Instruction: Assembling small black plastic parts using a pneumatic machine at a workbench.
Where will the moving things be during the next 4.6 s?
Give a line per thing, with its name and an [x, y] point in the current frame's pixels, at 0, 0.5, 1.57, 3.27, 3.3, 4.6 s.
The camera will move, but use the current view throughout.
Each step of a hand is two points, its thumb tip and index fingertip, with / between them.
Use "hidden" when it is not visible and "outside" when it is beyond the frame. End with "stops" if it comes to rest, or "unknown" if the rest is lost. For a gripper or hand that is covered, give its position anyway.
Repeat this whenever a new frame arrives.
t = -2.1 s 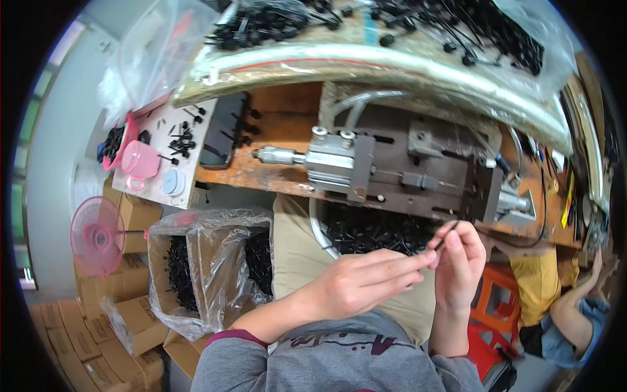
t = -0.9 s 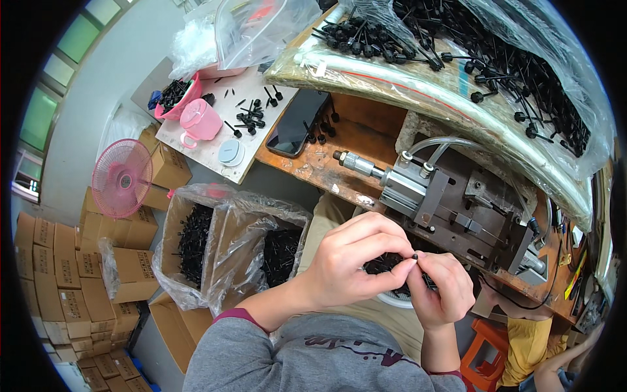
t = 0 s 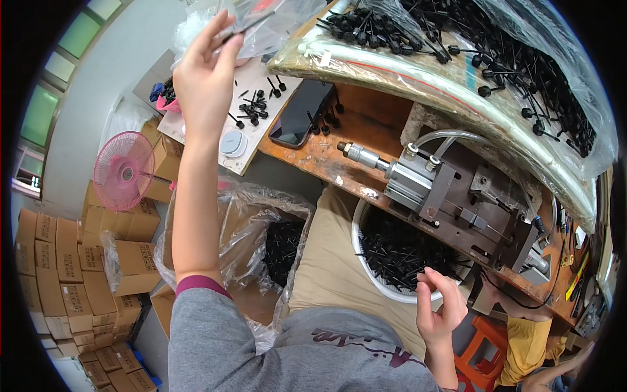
black plastic wand with cap: [245, 25] [305, 129] hidden hidden hidden hidden
left hand: [237, 35]/[231, 14] [298, 142]/[298, 132] [355, 209]/[357, 183] [381, 289]/[400, 275] [381, 289]/[400, 275] [387, 296]/[407, 283]
right hand: [420, 284]/[428, 269] [411, 283]/[418, 267] [490, 256]/[502, 243] [537, 119]/[533, 102] [537, 119]/[535, 105] [569, 109]/[571, 106]

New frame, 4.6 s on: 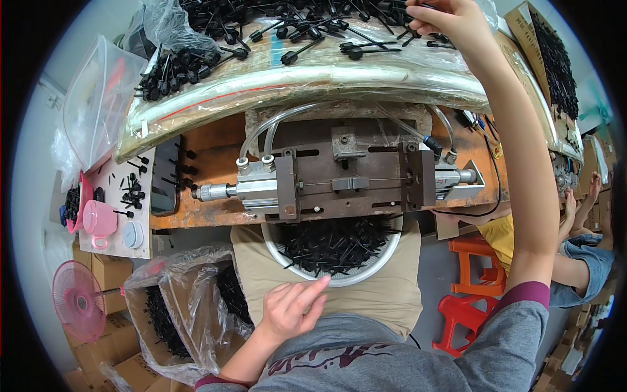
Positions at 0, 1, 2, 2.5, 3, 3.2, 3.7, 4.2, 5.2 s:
black plastic wand with cap: hidden [351, 184] [349, 174] [356, 217] hidden hidden hidden hidden hidden
black plastic wand with cap: hidden [415, 173] [382, 210] [381, 225] [349, 174] [349, 174] [350, 182] hidden hidden
black plastic wand with cap: hidden [442, 190] [417, 220] [402, 206] [440, 198] [435, 209] [384, 218] [350, 174] [351, 214]
left hand: [322, 294]/[326, 276] [358, 242]/[352, 223] [355, 227]/[350, 214] [370, 269]/[374, 248] [354, 228]/[352, 211] [353, 229]/[352, 210] [354, 239]/[351, 225] [357, 292]/[352, 269] outside
right hand: [408, 11]/[413, 7] [445, 186]/[440, 176] [417, 208]/[416, 211] [418, 212]/[411, 199] [431, 247]/[439, 202] [395, 253]/[414, 218] [373, 264]/[378, 244] [355, 230]/[353, 215] [352, 262]/[350, 250]

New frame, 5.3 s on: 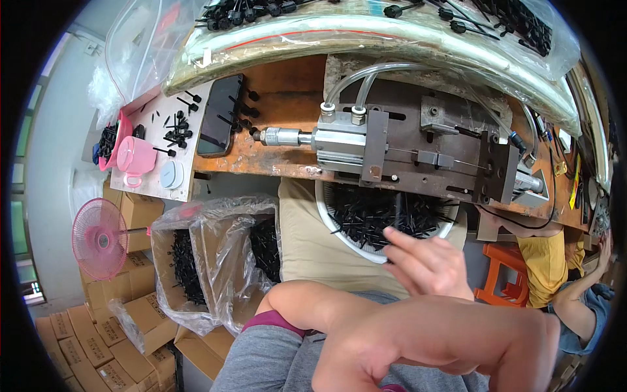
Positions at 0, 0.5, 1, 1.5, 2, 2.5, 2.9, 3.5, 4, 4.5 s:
black plastic wand with cap: hidden hidden hidden hidden hidden [441, 210] [431, 156] [429, 148] [432, 159] hidden
black plastic wand with cap: hidden hidden hidden hidden hidden [478, 182] [489, 202] [477, 212] [474, 212] [438, 199]
black plastic wand with cap: hidden hidden hidden hidden hidden [489, 181] [500, 207] [496, 220] [489, 225] [493, 219]
left hand: outside outside [339, 226]/[338, 208] [346, 241]/[349, 218] [378, 245]/[395, 236] [428, 253]/[439, 224] [421, 215]/[429, 199] [420, 211]/[428, 191] [429, 222]/[437, 200] [417, 246]/[435, 227]
right hand: [395, 265]/[396, 252] [389, 262]/[389, 253] [497, 99]/[505, 81] [452, 27]/outside [491, 123]/[486, 95] [457, 224]/[463, 203] [478, 211]/[486, 188] [467, 225]/[479, 210] [456, 222]/[468, 219] [454, 221]/[474, 210]

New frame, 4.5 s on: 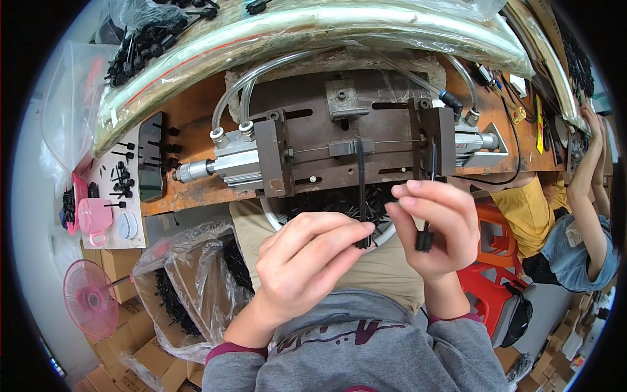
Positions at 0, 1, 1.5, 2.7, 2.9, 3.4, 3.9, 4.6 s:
black plastic wand with cap: [362, 192] [370, 215] [372, 207] [350, 137] [354, 176] hidden hidden hidden
black plastic wand with cap: [429, 201] [419, 198] [420, 211] [399, 179] [394, 167] [351, 134] [341, 162] hidden
left hand: [353, 246]/[361, 226] [348, 276]/[353, 256] [350, 259]/[355, 242] [349, 201]/[352, 183] [352, 239]/[356, 221] [357, 261]/[359, 238] [358, 268]/[366, 233] [354, 269]/[360, 240]
right hand: [387, 210]/[404, 195] [379, 192]/[359, 188] [375, 194]/[372, 183] [380, 230]/[392, 210] [382, 212]/[391, 195] [359, 198]/[360, 187] [354, 154]/[361, 124] outside

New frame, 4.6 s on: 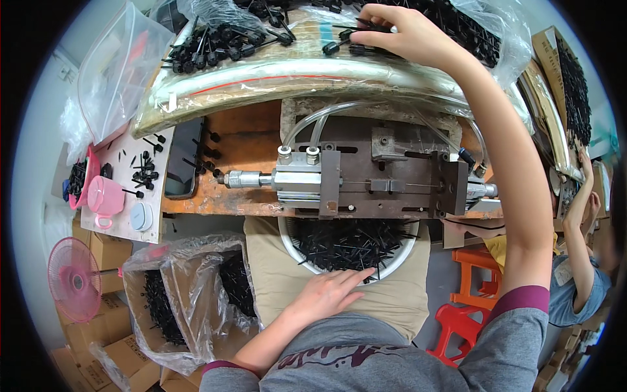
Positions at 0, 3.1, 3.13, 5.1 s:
right hand: [354, 40]/[368, 28] [579, 313]/[573, 294] [566, 299]/[557, 283] [385, 281]/[387, 272]

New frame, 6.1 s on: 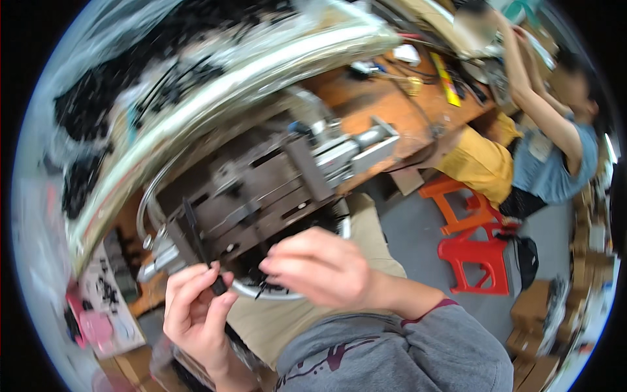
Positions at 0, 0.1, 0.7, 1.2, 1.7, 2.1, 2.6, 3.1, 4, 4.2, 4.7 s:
black plastic wand with cap: hidden [255, 223] [242, 205] [241, 202] [222, 220] hidden hidden hidden hidden hidden hidden
black plastic wand with cap: [204, 249] [205, 269] [221, 252] [235, 248] [249, 262] [264, 270] [260, 264] [243, 199] [243, 194] [242, 194] hidden
bunch of black plastic wands: hidden hidden hidden hidden hidden hidden hidden hidden [211, 47] [226, 24] [264, 232]
left hand: [233, 293]/[209, 271] [237, 300]/[208, 281] [251, 291]/[232, 276] [259, 291]/[243, 274] [277, 310]/[260, 293] [290, 319]/[274, 302] [285, 315]/[269, 296] [278, 252]/[267, 240] [276, 249]/[265, 239] [277, 248]/[264, 238] [270, 276]/[250, 260]
right hand: [279, 278]/[271, 261] [283, 273]/[274, 254] [276, 256]/[264, 240] [279, 252]/[267, 241] [257, 244]/[242, 229] [254, 245]/[245, 254] [255, 239]/[247, 236] [189, 68]/[168, 62] [190, 53]/[215, 43] [204, 8]/[218, 11] [255, 241]/[259, 248]

